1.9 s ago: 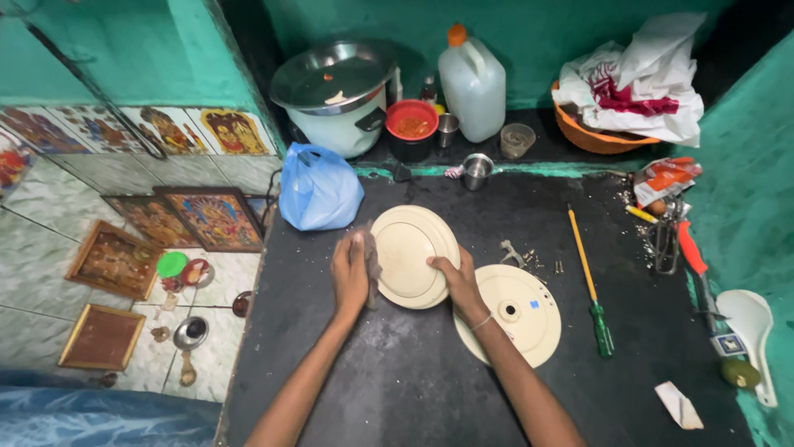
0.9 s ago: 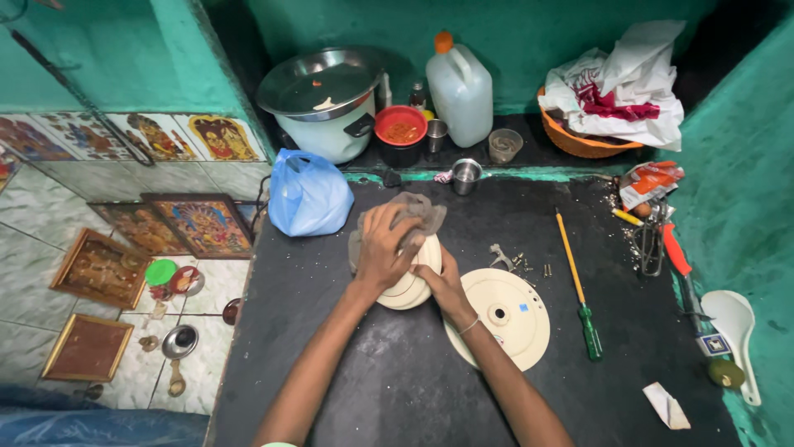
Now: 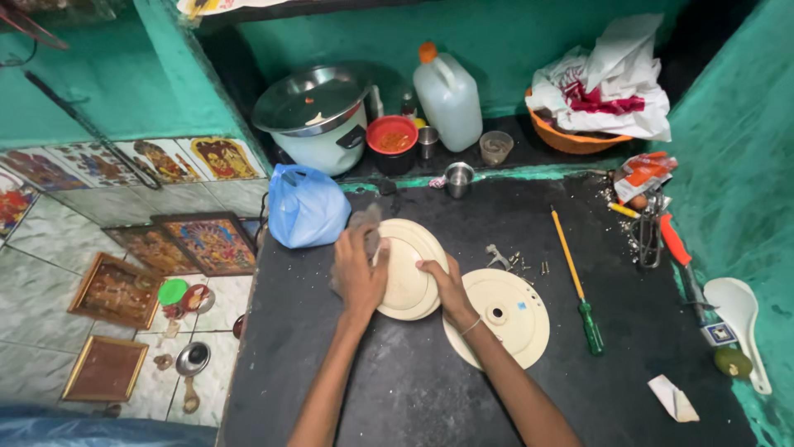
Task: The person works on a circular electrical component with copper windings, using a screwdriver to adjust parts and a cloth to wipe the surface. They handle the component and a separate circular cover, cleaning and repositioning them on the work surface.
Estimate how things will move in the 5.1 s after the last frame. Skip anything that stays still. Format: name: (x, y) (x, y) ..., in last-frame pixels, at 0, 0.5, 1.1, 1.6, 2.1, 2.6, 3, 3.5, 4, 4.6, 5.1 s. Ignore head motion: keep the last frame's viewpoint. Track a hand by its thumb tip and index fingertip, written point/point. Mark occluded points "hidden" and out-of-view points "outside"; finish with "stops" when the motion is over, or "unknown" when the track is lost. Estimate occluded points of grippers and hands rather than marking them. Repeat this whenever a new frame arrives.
cream round fan motor housing: (404, 269) (400, 267) (397, 260) (391, 261) (391, 260) (389, 261) (389, 264) (391, 275) (391, 270) (393, 270) (397, 269)
grey wiping cloth: (357, 238) (384, 224) (349, 236) (342, 242) (338, 242) (337, 242) (337, 241) (356, 238) (365, 233) (339, 255) (345, 253)
left hand: (387, 244)/(371, 228) (409, 233)/(402, 220) (369, 239)/(352, 226) (358, 246)/(347, 235) (357, 245)/(348, 234) (356, 245)/(346, 234) (358, 249)/(346, 236) (392, 249)/(379, 229) (401, 239)/(389, 221) (360, 251)/(350, 239) (380, 265)/(365, 244)
right hand: (423, 266)/(416, 256) (417, 268)/(413, 249) (415, 244)/(414, 241) (402, 40)/outside (377, 12)/outside (379, 22)/outside (401, 228)/(406, 211) (396, 277)/(405, 239) (392, 288)/(413, 237) (396, 283)/(416, 240) (399, 286)/(417, 242)

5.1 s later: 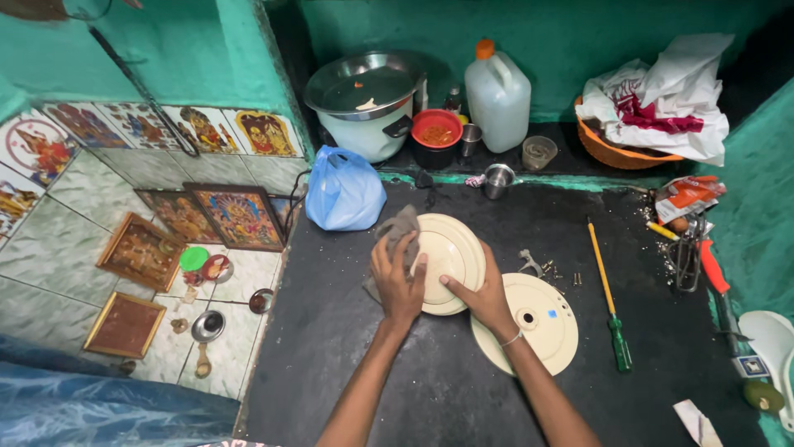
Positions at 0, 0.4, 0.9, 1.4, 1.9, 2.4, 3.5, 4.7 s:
grey wiping cloth: (393, 241) (435, 234) (403, 221) (382, 234) (384, 229) (383, 236) (384, 235) (437, 232)
left hand: (427, 257)/(413, 235) (478, 276)/(469, 245) (428, 230)/(421, 214) (406, 238)/(397, 222) (400, 237)/(397, 223) (391, 232)/(392, 224) (391, 233)/(390, 224) (477, 274)/(466, 245)

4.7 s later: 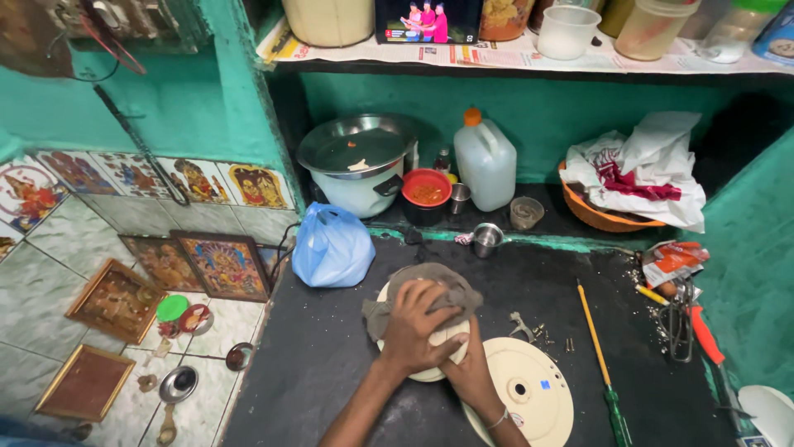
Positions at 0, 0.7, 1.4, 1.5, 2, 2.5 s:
cream round fan motor housing: (423, 330) (426, 325) (424, 327) (423, 326) (427, 324) (438, 357)
grey wiping cloth: (424, 292) (376, 301) (434, 296) (432, 294) (392, 284) (450, 310)
left hand: (463, 336)/(453, 306) (396, 299)/(386, 283) (467, 340)/(462, 310) (464, 333)/(458, 305) (417, 277)/(404, 265) (490, 354)/(482, 328)
right hand: (432, 349)/(454, 305) (426, 344)/(452, 301) (434, 348)/(453, 312) (433, 348)/(451, 309) (440, 343)/(464, 294) (491, 329)/(471, 322)

